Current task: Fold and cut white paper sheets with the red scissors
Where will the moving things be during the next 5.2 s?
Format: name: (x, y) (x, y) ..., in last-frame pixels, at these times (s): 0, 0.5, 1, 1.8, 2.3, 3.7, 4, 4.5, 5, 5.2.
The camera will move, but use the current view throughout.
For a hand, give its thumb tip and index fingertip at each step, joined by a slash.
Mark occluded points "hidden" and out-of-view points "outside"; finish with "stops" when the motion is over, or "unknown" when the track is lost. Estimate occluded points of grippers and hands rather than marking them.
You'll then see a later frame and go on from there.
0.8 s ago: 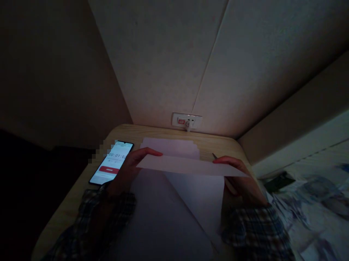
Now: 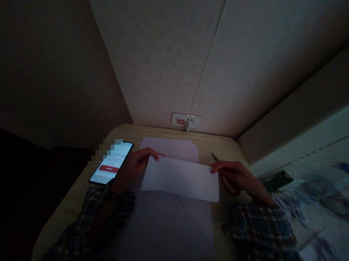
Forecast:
folded white paper sheet: (184, 188) (182, 195) (175, 204) (175, 210) (174, 214) stops
left hand: (153, 157)/(158, 160) (159, 161)/(163, 167) (164, 164)/(165, 171) (165, 165)/(166, 166) (169, 179)/(167, 179) (167, 168)/(164, 174) (167, 171)/(165, 173) (168, 169)/(164, 176) (169, 169)/(163, 177) (168, 166)/(162, 175)
right hand: (218, 169)/(213, 171) (179, 165)/(176, 171) (173, 176)/(172, 177) (172, 181)/(176, 184) (172, 185)/(175, 187) (169, 178)/(176, 182) (170, 178)/(174, 183) (169, 175)/(171, 180) stops

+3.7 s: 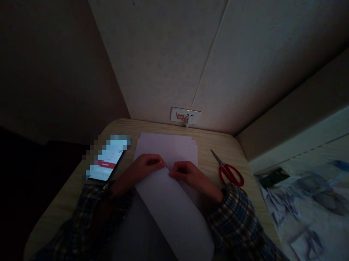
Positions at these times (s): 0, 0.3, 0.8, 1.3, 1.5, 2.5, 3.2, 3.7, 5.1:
folded white paper sheet: (172, 210) (174, 211) (174, 210) (174, 212) (174, 211) (170, 207) (174, 204) (179, 212) (180, 211)
left hand: (166, 164)/(163, 169) (166, 167)/(164, 169) (167, 165)/(162, 171) (168, 164)/(162, 172) (167, 162)/(160, 170) (160, 156)/(157, 163) (161, 168)/(157, 168) (166, 176)/(164, 178) (169, 178)/(167, 180)
right hand: (168, 174)/(175, 178) (169, 174)/(173, 179) (168, 170)/(169, 176) (168, 169)/(169, 177) (167, 171)/(169, 177) (175, 177)/(180, 182) (182, 184)/(186, 187) (189, 184)/(193, 188) (194, 181)/(195, 184)

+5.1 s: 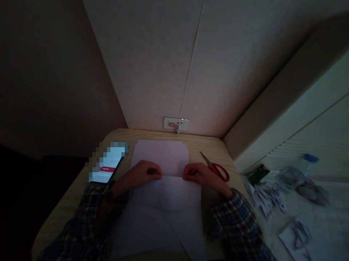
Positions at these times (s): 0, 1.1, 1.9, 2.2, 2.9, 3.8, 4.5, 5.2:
folded white paper sheet: (172, 204) (171, 195) (172, 197) (171, 197) (171, 197) stops
left hand: (162, 176)/(160, 179) (157, 172)/(155, 174) stops

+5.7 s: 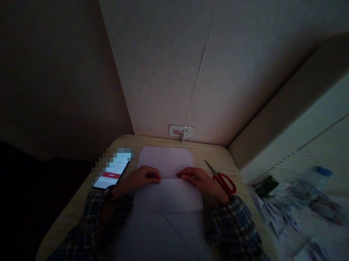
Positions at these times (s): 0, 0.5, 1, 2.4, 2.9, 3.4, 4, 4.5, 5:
folded white paper sheet: (173, 206) (174, 206) (173, 204) (174, 194) (170, 170) (178, 167) (185, 172) (184, 177) (183, 183)
left hand: (161, 181)/(159, 182) (161, 180)/(159, 182) (160, 177)/(159, 180) (164, 176)/(160, 180) (157, 163)/(158, 165) (163, 167)/(162, 166) (172, 174)/(169, 176) (171, 172)/(165, 176) (170, 169)/(165, 171)
right hand: (179, 188)/(177, 187) (181, 181)/(182, 185) (188, 177)/(190, 184) (190, 177)/(193, 183) (201, 176)/(202, 181) (206, 165)/(204, 169) (194, 168)/(191, 165) (193, 170)/(190, 165) (190, 175)/(186, 168)

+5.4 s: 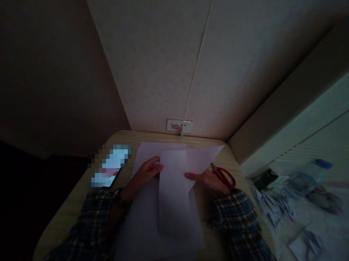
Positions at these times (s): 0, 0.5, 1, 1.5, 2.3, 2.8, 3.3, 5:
folded white paper sheet: (180, 181) (179, 184) (179, 185) (181, 174) (186, 162) (189, 159) (189, 160) (193, 155)
left hand: (166, 165)/(165, 165) (162, 160)/(160, 162) (159, 158)/(158, 161) (167, 165)/(165, 169) (167, 168)/(168, 172) (168, 167)/(166, 174) (168, 170)/(167, 172) (168, 189)/(169, 179)
right hand: (186, 173)/(183, 161) (185, 179)/(182, 163) (185, 178)/(183, 163) (188, 169)/(188, 156) (196, 159)/(195, 154) (198, 158)/(198, 155) (199, 157)/(199, 154) (203, 156)/(203, 152)

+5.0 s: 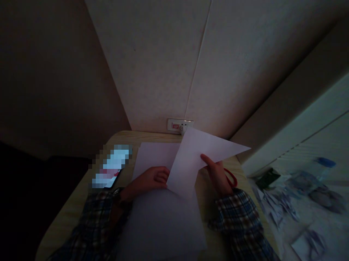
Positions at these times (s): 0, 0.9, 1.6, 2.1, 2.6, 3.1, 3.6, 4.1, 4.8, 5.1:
folded white paper sheet: (194, 154) (189, 182) (184, 175) (184, 176) (181, 188) (174, 173) (176, 165) (175, 170) (177, 179) (176, 180)
left hand: (169, 189)/(170, 179) (161, 166)/(164, 158) (157, 164)/(159, 157) (156, 157)/(162, 161) (157, 173)/(162, 167) (154, 160)/(157, 154) (157, 162)/(160, 158) (151, 156)/(145, 140) (163, 180)/(170, 171) (163, 180)/(170, 172)
right hand: (204, 156)/(204, 152) (194, 167)/(188, 164) (193, 170)/(198, 179) (192, 179)/(193, 185) unknown

